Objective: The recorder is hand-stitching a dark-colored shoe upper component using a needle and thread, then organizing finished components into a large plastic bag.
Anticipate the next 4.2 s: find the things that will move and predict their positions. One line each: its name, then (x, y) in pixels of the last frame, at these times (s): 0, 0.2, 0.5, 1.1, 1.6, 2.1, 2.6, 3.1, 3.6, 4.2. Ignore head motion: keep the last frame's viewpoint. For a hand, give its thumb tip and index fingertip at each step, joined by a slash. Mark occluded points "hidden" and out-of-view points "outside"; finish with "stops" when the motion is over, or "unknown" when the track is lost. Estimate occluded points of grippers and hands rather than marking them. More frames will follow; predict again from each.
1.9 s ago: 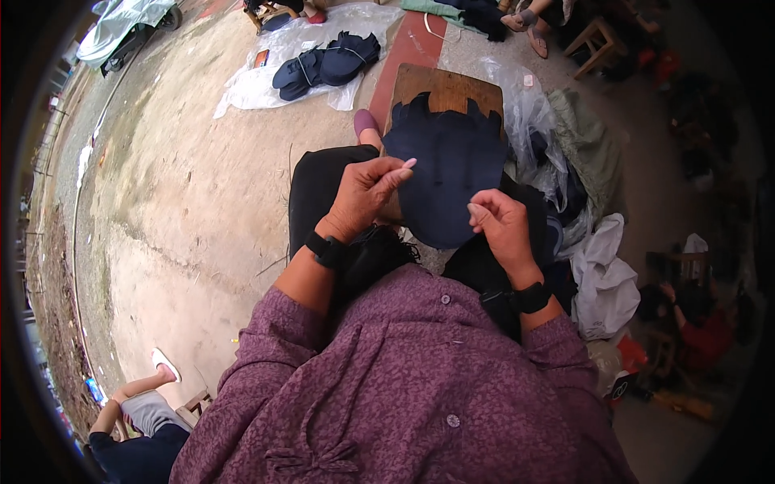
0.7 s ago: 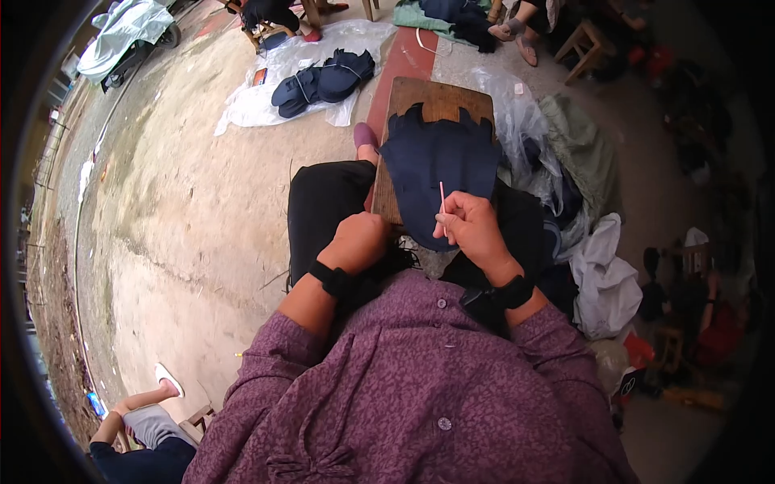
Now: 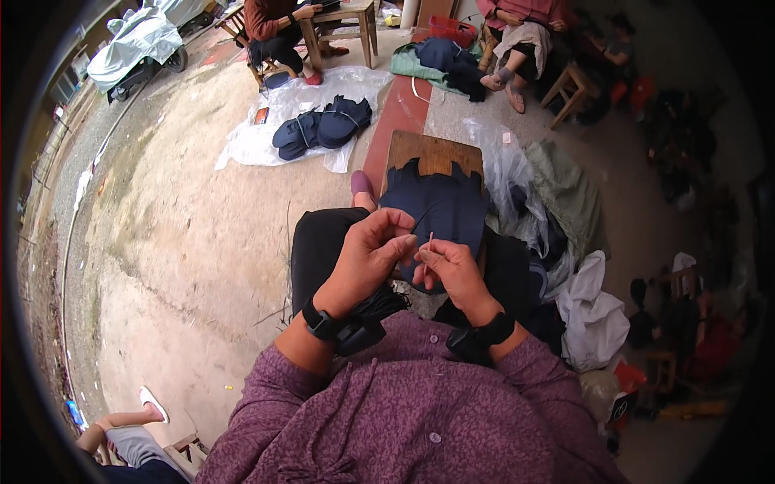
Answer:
pink lacing needle: (430, 247) (433, 242) (439, 245) (435, 246) (450, 247) (455, 251) (437, 251) (432, 254) (429, 256) (410, 273)
black cord: (423, 220) (428, 217) (432, 238) (435, 241) (431, 247) (431, 252) (425, 250) (424, 252) (423, 251) (393, 254)
left hand: (410, 238)/(412, 228) (422, 229)/(425, 214) (428, 241)/(428, 240) (430, 247)/(425, 253) (427, 249)/(421, 255) (427, 249)/(428, 255) (421, 248)/(417, 254) (423, 253)/(418, 259) (424, 253)/(424, 258) (379, 220)/(385, 230)
right hand: (421, 251)/(415, 260) (426, 245)/(420, 251) (431, 248)/(425, 255) (431, 250)/(424, 252) (447, 244)/(441, 248) (446, 249)/(447, 253) (437, 259)/(434, 264) (433, 261)/(430, 265) (435, 265)/(429, 264) (426, 274)/(410, 269)

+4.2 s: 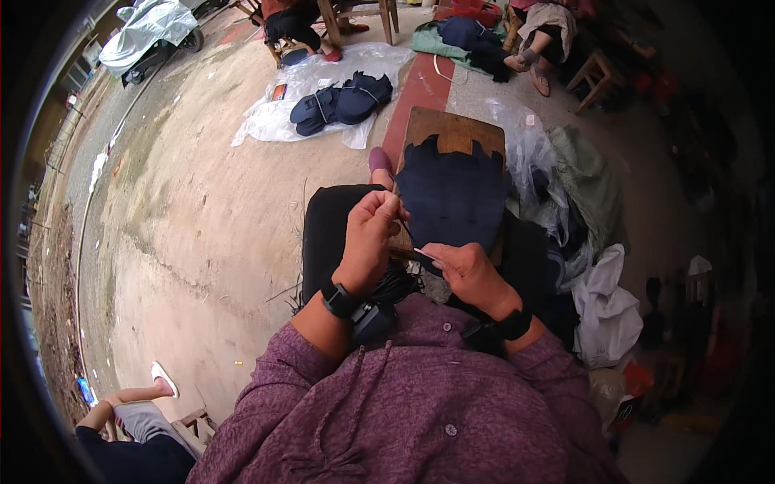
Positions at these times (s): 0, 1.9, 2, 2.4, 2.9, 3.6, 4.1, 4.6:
pink lacing needle: (425, 254) hidden hidden (456, 167) (431, 192) (370, 219) (364, 222) (432, 201)
black cord: (408, 234) hidden hidden (388, 152) (405, 137) (346, 143) (341, 137) (416, 132)
right hand: (442, 256)/(425, 249) (331, 316)/(320, 303) (348, 309)/(342, 295) (520, 235)/(515, 230) (553, 254)/(552, 255) (577, 257)/(581, 254) (571, 252)/(588, 245) (599, 241)/(599, 241)

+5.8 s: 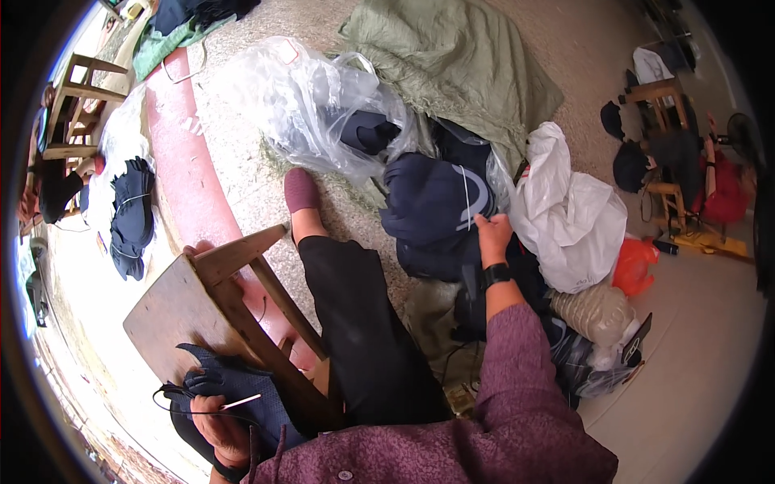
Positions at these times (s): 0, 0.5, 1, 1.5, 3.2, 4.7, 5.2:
pink lacing needle: (241, 402) (233, 407) (238, 406) (261, 384) (221, 437) (227, 410) (239, 377)
black cord: (161, 403) (155, 408) (158, 408) (209, 388) (140, 437) (148, 413) (168, 386)
tied bundle of navy shoe uppers: (434, 200) (426, 198) (425, 194) (458, 195) (98, 180) stops
tied bundle of navy shoe uppers: (464, 148) (464, 148) (464, 148) hidden (452, 169) (453, 156) (445, 260)
left hand: (219, 403)/(219, 402) (214, 408)/(214, 404) (219, 407)/(217, 403) (243, 395)/(236, 393) (179, 252)/(210, 260) (202, 406)/(205, 390) (217, 390)/(217, 388)
right hand: (473, 216)/(488, 221) (469, 196)/(476, 214) (455, 193)/(469, 203) (493, 182)/(520, 168) (478, 166)/(488, 162) (483, 146)/(482, 151) (501, 269)/(489, 255)

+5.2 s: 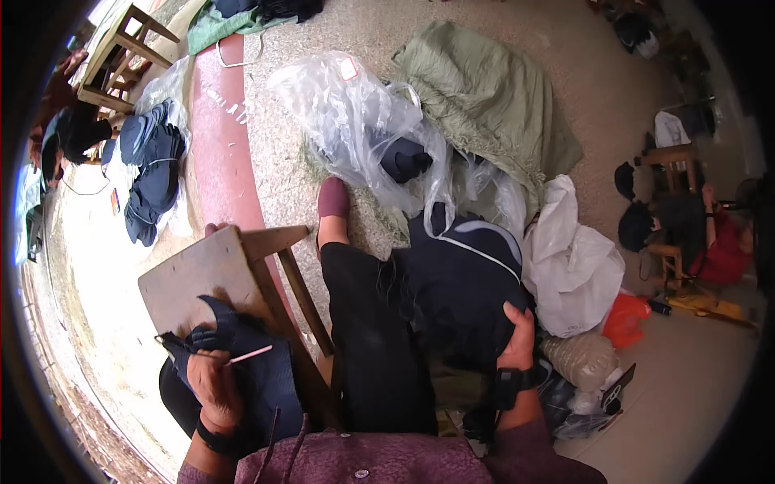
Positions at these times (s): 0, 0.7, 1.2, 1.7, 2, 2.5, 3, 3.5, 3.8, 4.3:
pink lacing needle: (251, 355) (265, 343) (260, 342) (245, 350) (231, 368) (233, 363) (227, 364) (228, 366) (230, 364) (244, 342)
black cord: (176, 346) (201, 305) (185, 316) (163, 335) (145, 349) (150, 343) (146, 344) (143, 347) (145, 343) (164, 331)
tied bundle of navy shoe uppers: (466, 284) (71, 109) (139, 129) (139, 129) (139, 129) hidden hidden hidden hidden hidden
tied bundle of navy shoe uppers: hidden hidden hidden hidden hidden hidden hidden hidden (476, 152) (474, 194)
clear plastic bag holding dark fabric pieces: (366, 131) (366, 131) (366, 131) (366, 131) (366, 131) (366, 131) (370, 137) (344, 126) stops
large clear plastic bag: (490, 191) (490, 191) (490, 191) (490, 191) (482, 179) (494, 190) (489, 190) (492, 189) (482, 172) (460, 256)
left hand: (224, 362)/(226, 359) (252, 351)/(245, 340) (243, 352)/(237, 347) (221, 358)/(221, 356) (212, 370)/(210, 359) (211, 369)/(208, 365) (208, 368)/(207, 364) (209, 370)/(206, 364) (209, 370)/(207, 361) (218, 353)/(221, 351)
right hand: (512, 302)/(503, 288) (117, 28)/(141, 35) (457, 190)/(456, 194) (469, 217)/(475, 216) (494, 198)/(517, 180) (461, 176)/(475, 185) (338, 190)/(333, 186) (456, 174)/(486, 167) (495, 161)/(495, 159) (412, 368)/(419, 372)

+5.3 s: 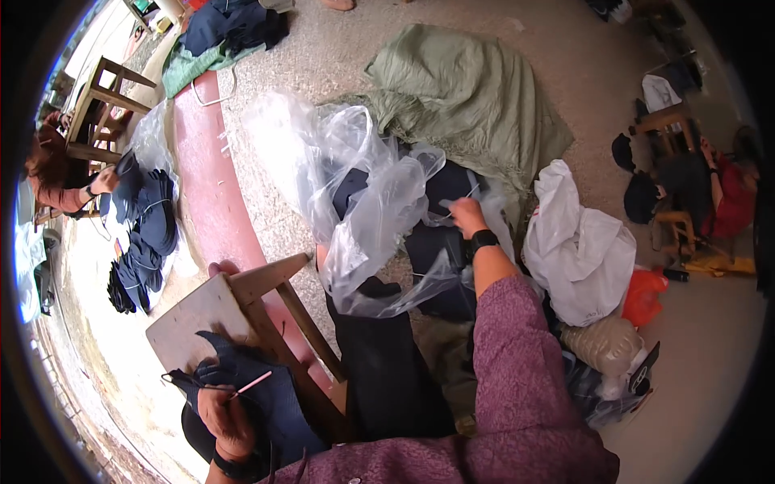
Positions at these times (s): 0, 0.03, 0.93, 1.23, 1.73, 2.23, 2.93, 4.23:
pink lacing needle: (253, 384) (254, 385) (241, 405) (235, 410) (238, 399) (238, 403) (258, 383) (269, 372)
black cord: (172, 381) (173, 380) (158, 395) (154, 401) (160, 391) (157, 394) (175, 379) (216, 332)
tied bundle of navy shoe uppers: (448, 189) (452, 191) (454, 194) (453, 191) (443, 175) (446, 169) (468, 206) (149, 181)
left hand: (231, 394)/(232, 391) (230, 396)/(231, 393) (227, 408)/(222, 400) (227, 418)/(213, 406) (224, 412)/(211, 394) (223, 416)/(215, 403) (236, 397)/(235, 392) (269, 382)/(260, 374)
right hand: (448, 205)/(448, 210) (456, 209)/(457, 212) (476, 189)/(482, 203) (481, 182)/(484, 195) (473, 179)/(461, 179) (474, 179)/(474, 171) (485, 201)/(487, 200) (127, 110)/(148, 89)

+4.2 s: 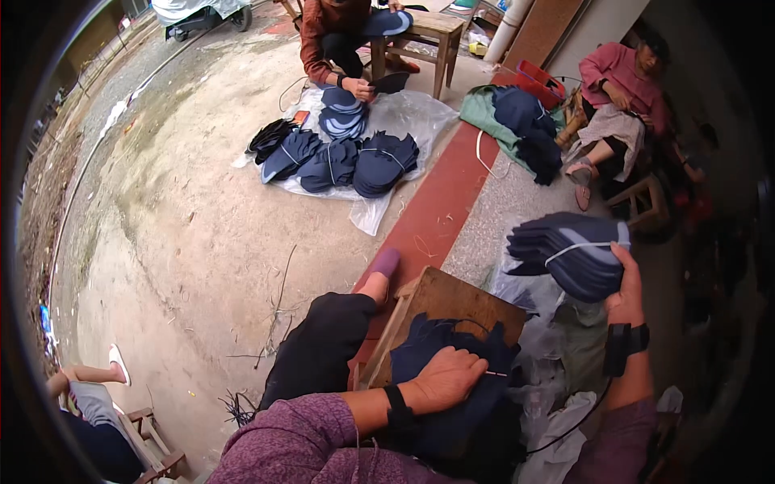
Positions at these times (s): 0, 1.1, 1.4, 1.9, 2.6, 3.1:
pink lacing needle: (494, 374) (477, 366) (462, 363) (470, 359) (462, 338) hidden
black cord: (472, 323) (458, 316) (450, 318) (455, 313) (446, 309) (553, 410)
tied bundle of navy shoe uppers: (573, 254) (458, 163) (458, 163) (458, 163) hidden hidden
large clear plastic bag: (545, 363) (523, 364) (520, 362) (583, 390) (707, 409) hidden
left hand: (476, 378)/(481, 370) (459, 361)/(468, 362) (445, 359)/(457, 361) (454, 356)/(461, 356) (455, 348)/(431, 349) (507, 436)/(550, 411)
right hand: (615, 243)/(609, 234) (532, 418)/(538, 418) (519, 415)/(549, 408) (634, 410)/(632, 404) unknown

